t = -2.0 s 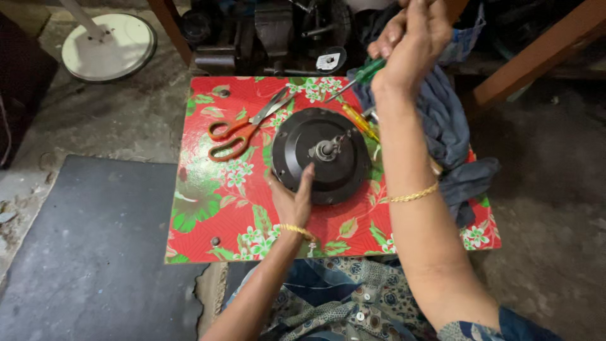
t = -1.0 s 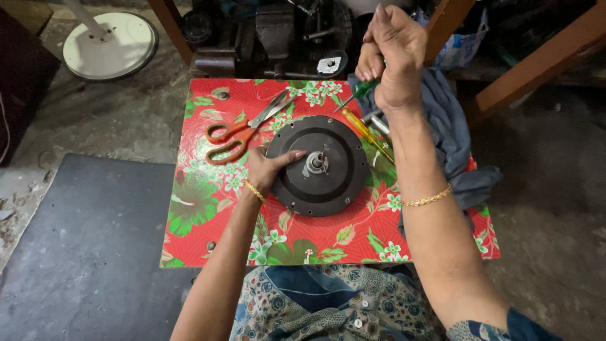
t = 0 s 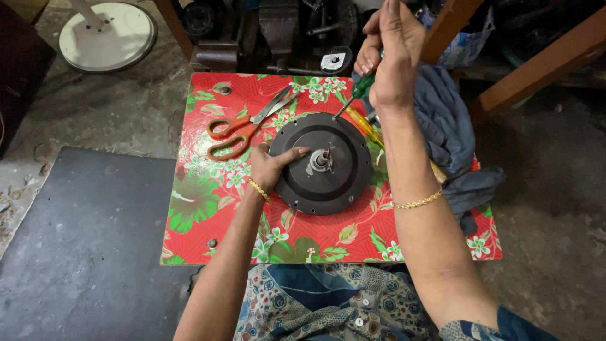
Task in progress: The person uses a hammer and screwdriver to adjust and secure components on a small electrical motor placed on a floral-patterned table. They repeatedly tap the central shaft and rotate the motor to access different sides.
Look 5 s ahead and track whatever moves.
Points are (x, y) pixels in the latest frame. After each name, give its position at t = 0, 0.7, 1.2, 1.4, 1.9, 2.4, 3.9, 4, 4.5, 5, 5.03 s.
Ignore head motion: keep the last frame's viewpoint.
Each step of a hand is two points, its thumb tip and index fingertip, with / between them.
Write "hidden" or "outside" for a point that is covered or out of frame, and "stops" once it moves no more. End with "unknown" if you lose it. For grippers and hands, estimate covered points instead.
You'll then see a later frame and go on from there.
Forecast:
green-handled screwdriver: (362, 87) (356, 83) (352, 83) (354, 86) (348, 78) (387, 112) (356, 89) (356, 91) (356, 96) (356, 86) (358, 85)
right hand: (398, 6)/(373, 34) (344, 35)/(332, 55) (374, 3)/(358, 27) outside/(382, 8) (346, 27)/(336, 29) (373, 39)/(378, 40) (394, 8)/(375, 63) (392, 13)/(374, 65) (364, 42)/(354, 72) (399, 4)/(379, 25) (404, 4)/(383, 25)

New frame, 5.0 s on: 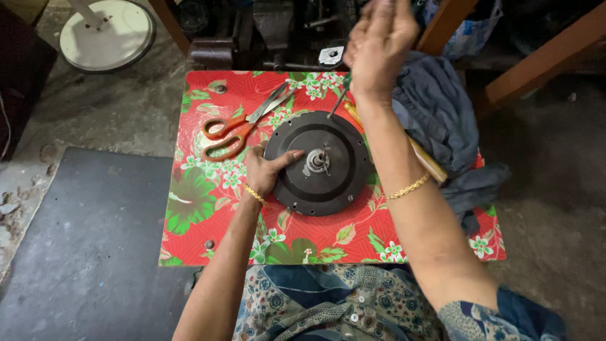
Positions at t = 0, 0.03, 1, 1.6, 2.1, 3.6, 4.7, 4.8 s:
green-handled screwdriver: (347, 83) (349, 83) (413, 94) (389, 103) (384, 105) (364, 103) (418, 101) (419, 108)
left hand: (297, 154)/(291, 148) (297, 154)/(290, 148) (294, 154)/(257, 152) (299, 159)/(289, 147) (294, 156)/(280, 146) (297, 160)/(285, 151) (320, 204)/(263, 192) (300, 192)/(247, 188)
right hand: outside/(369, 20) outside/(373, 19) (495, 7)/(456, 34) (444, 17)/(411, 50) (450, 25)/(410, 60) (380, 31)/(366, 68) (513, 31)/(462, 57) (515, 31)/(461, 61)

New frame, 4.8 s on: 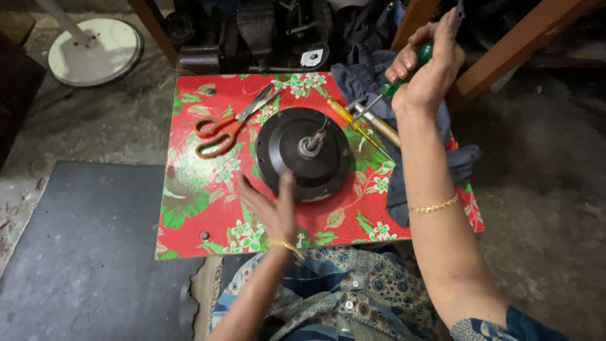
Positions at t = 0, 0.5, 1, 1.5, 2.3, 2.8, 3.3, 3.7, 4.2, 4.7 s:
green-handled screwdriver: (390, 89) (369, 95) (361, 97) (359, 99) (357, 93) (353, 100) (353, 101) (356, 102) (384, 96) (371, 95)
left hand: (289, 175)/(239, 176) (292, 140)/(283, 138) (283, 154)/(275, 145) (283, 154)/(273, 143) (282, 153)/(273, 143) (285, 153)/(275, 144) (288, 153)/(274, 144) (284, 151)/(271, 144) (300, 188)/(256, 190) (283, 139)/(271, 141)
right hand: (462, 15)/(422, 45) (415, 27)/(395, 70) (415, 27)/(388, 72) (412, 29)/(381, 73) (373, 58)/(380, 76) (391, 38)/(381, 80) (398, 34)/(379, 73) (410, 23)/(388, 65) (472, 30)/(421, 60) (440, 26)/(397, 62)

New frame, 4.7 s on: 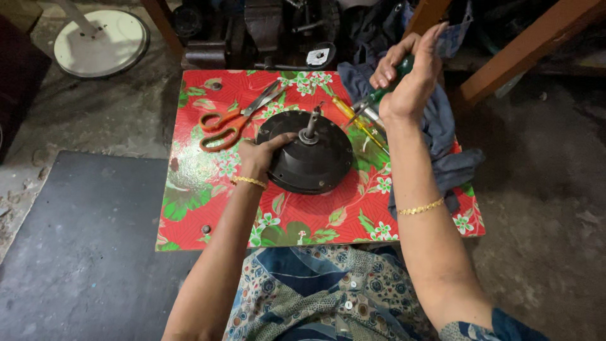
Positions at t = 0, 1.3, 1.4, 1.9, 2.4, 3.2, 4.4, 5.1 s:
green-handled screwdriver: (377, 96) (356, 80) (357, 80) (358, 77) (358, 76) (357, 76) (351, 74) (360, 77)
right hand: (448, 31)/(404, 64) (412, 22)/(378, 54) (415, 23)/(377, 52) (415, 24)/(380, 48) (420, 27)/(383, 43) (415, 29)/(380, 44) (346, 18)/(322, 46) (415, 6)/(379, 25)

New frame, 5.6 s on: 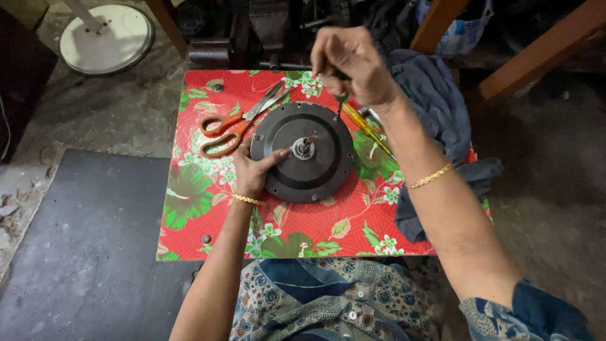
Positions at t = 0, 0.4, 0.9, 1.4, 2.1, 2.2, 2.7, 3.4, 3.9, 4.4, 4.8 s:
round black electric motor: (302, 152) (302, 150) (303, 150) (302, 150) (303, 150) (303, 149) (295, 139) stops
green-handled screwdriver: (342, 93) (348, 87) (352, 87) (362, 90) (397, 111) (387, 117) (379, 103) (365, 97) (364, 97) (357, 97) (361, 92)
left hand: (285, 151)/(271, 134) (286, 151)/(272, 135) (285, 150)/(271, 134) (284, 151)/(271, 136) (278, 152)/(237, 152) (274, 133)/(254, 131) (256, 128)/(260, 128) stops
right hand: (335, 35)/(323, 68) (363, 13)/(345, 52) (387, 11)/(359, 44) (418, 12)/(384, 41) (473, 35)/(425, 63) (457, 39)/(412, 70) (436, 35)/(398, 63) (421, 37)/(382, 64) (423, 36)/(383, 64) (396, 34)/(365, 60) (365, 43)/(348, 5)

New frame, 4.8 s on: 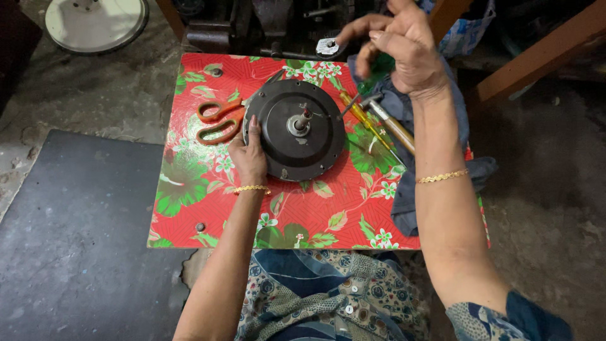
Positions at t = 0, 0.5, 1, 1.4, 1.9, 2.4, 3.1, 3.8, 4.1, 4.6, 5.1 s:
green-handled screwdriver: (369, 84) (382, 84) (378, 90) (393, 88) (384, 109) (372, 109) stops
left hand: (254, 121)/(257, 119) (254, 120)/(256, 116) (256, 122)/(257, 118) (255, 140)/(243, 138) (247, 104)/(254, 109) (267, 126)/(262, 121) (267, 124)/(257, 118) stops
right hand: (378, 34)/outside (413, 25)/(402, 8) (421, 35)/(424, 22) (436, 34)/(440, 23) (423, 46)/(421, 37) (402, 42)/(395, 41) (406, 41)/(395, 46) (433, 43)/(407, 55) (435, 46)/(404, 55) (436, 50)/(403, 59) (392, 61)/(386, 63)

